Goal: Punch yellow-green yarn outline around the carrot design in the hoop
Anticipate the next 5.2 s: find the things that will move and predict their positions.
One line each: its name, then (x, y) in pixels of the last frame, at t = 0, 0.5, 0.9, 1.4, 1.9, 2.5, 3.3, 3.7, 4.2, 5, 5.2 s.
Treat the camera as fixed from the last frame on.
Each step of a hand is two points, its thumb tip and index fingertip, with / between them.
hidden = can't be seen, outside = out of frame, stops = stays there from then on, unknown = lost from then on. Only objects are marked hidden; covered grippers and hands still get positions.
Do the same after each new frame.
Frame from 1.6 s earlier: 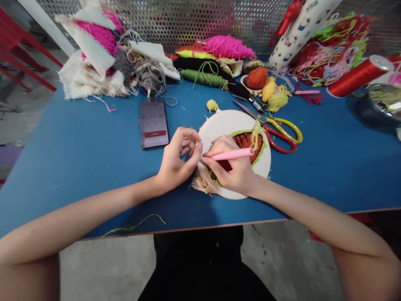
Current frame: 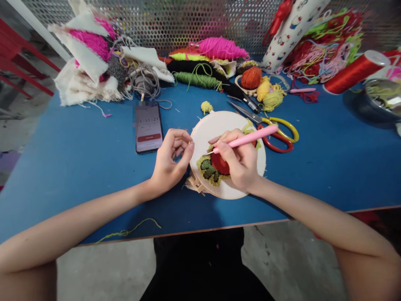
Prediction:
pink punch needle: (247, 139) (239, 146) (249, 136) (225, 156) (236, 146) (247, 140) (249, 139) (236, 156) (238, 143) (235, 159) (233, 148)
left hand: (196, 145)/(190, 145) (197, 146)/(189, 144) (197, 145)/(189, 144) (195, 147)/(191, 145) (188, 141)/(186, 136) (196, 149)/(191, 129) stops
right hand: (218, 145)/(217, 151) (207, 152)/(209, 158) (220, 142)/(219, 150) (203, 156)/(206, 163) (205, 150)/(208, 152) (215, 143)/(219, 151) (219, 141)/(222, 151) (205, 156)/(209, 160) (209, 150)/(212, 150) (207, 157)/(208, 158) (208, 154)/(208, 155)

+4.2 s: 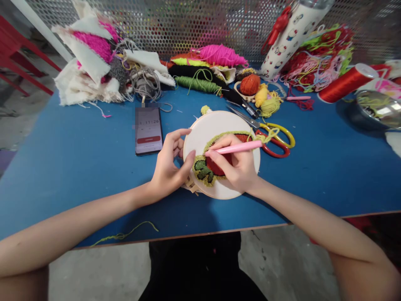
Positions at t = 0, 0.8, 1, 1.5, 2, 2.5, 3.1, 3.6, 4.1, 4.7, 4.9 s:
pink punch needle: (237, 148) (234, 163) (232, 153) (248, 144) (247, 141) (223, 160) (251, 137) (243, 142) (244, 141) (253, 134) (249, 143)
right hand: (209, 154)/(211, 154) (207, 160)/(207, 161) (207, 158)/(207, 158) (219, 149)/(221, 150) (221, 144)/(222, 149) (204, 155)/(207, 159) (224, 138)/(229, 145) (215, 144)/(217, 148) (215, 143)/(219, 147) (227, 134)/(231, 142) (218, 142)/(221, 147)

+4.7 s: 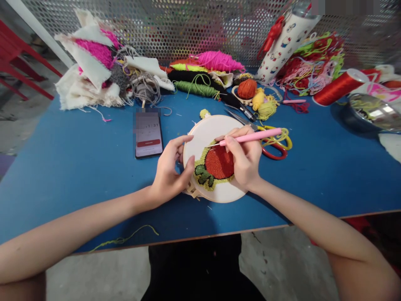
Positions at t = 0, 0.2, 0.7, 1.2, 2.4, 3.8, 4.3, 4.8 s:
pink punch needle: (251, 137) (247, 146) (243, 141) (253, 134) (229, 139) (232, 148) stops
embroidery hoop with carrot design: (221, 159) (221, 158) (221, 159) (220, 159) (221, 161) (226, 167) stops
yellow-green working yarn: (204, 114) (204, 114) (204, 114) (204, 114) (204, 114) (253, 142) (264, 126) (251, 136)
left hand: (193, 158)/(194, 140) (193, 158)/(194, 140) (193, 158)/(194, 140) (192, 157)/(193, 141) (192, 156)/(193, 143) (231, 151)/(227, 149) stops
right hand: (226, 137)/(230, 145) (217, 145)/(220, 150) (219, 143)/(221, 146) (229, 133)/(232, 142) (244, 111)/(233, 119) (259, 145)/(260, 146) (267, 112)/(276, 114) (257, 132)/(251, 123)

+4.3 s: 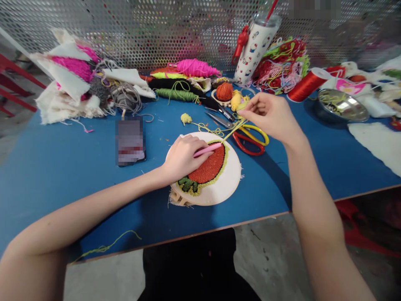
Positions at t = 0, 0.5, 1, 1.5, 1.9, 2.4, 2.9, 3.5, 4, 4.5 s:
yellow-green working yarn: (237, 126) (226, 136) (239, 121) (237, 109) (228, 123) (203, 106) (203, 99) (191, 90) (180, 79) (202, 126)
left hand: (209, 152)/(208, 153) (209, 152)/(208, 152) (209, 152)/(208, 153) (213, 153)/(207, 151) (216, 135)/(224, 122) (199, 75)/(209, 88) (181, 66)/(194, 79) (154, 45)/(168, 50) (129, 36)/(141, 36) (193, 106)/(192, 95)
right hand: (236, 114)/(245, 115) (228, 132)/(224, 125) (247, 105)/(245, 113) (272, 71)/(239, 97) (249, 93)/(221, 107) (212, 128)/(210, 135) (213, 147)/(209, 134) (214, 146)/(210, 129) (213, 144)/(210, 130) (213, 129)/(218, 129)

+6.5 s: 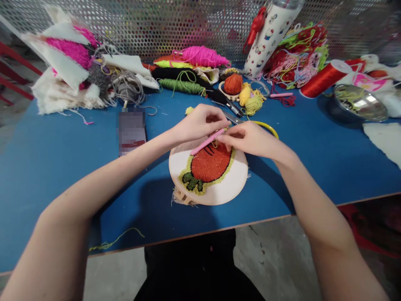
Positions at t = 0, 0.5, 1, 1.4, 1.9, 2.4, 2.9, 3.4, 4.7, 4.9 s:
pink punch needle: (207, 142) (204, 144) (207, 147) (209, 147) (208, 146) (209, 148) (209, 148) (209, 148) (210, 142) (221, 141)
yellow-green working yarn: (224, 130) (221, 125) (215, 113) (213, 113) (205, 120) (207, 113) (199, 115) (185, 115) stops
left hand: (229, 125)/(225, 132) (231, 115)/(228, 121) (214, 97)/(214, 99) (204, 102)/(207, 97) (194, 105)/(200, 93) (196, 96)/(196, 102) (189, 96)/(193, 84) (216, 138)/(210, 142) (182, 163)/(172, 141) (181, 162)/(177, 141)
right hand: (216, 141)/(227, 148) (207, 136)/(221, 145) (217, 143)/(218, 142) (221, 136)/(223, 137) (225, 132)/(229, 131) (225, 135)/(231, 136) (228, 129)/(235, 132) (224, 130)/(233, 149) (188, 154)/(191, 155) (197, 149)/(198, 150)

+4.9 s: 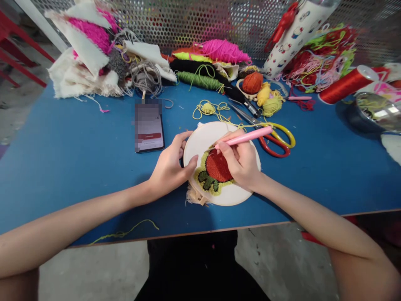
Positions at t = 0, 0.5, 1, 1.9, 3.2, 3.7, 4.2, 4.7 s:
pink punch needle: (246, 138) (243, 142) (243, 144) (250, 141) (234, 152) (257, 132) (248, 139) (253, 137)
right hand: (220, 144)/(218, 146) (216, 148)/(218, 149) (214, 150)/(215, 154) (220, 145)/(221, 150) (211, 150)/(215, 155) (230, 134)/(230, 145) (219, 142)/(221, 149) (222, 141)/(225, 149)

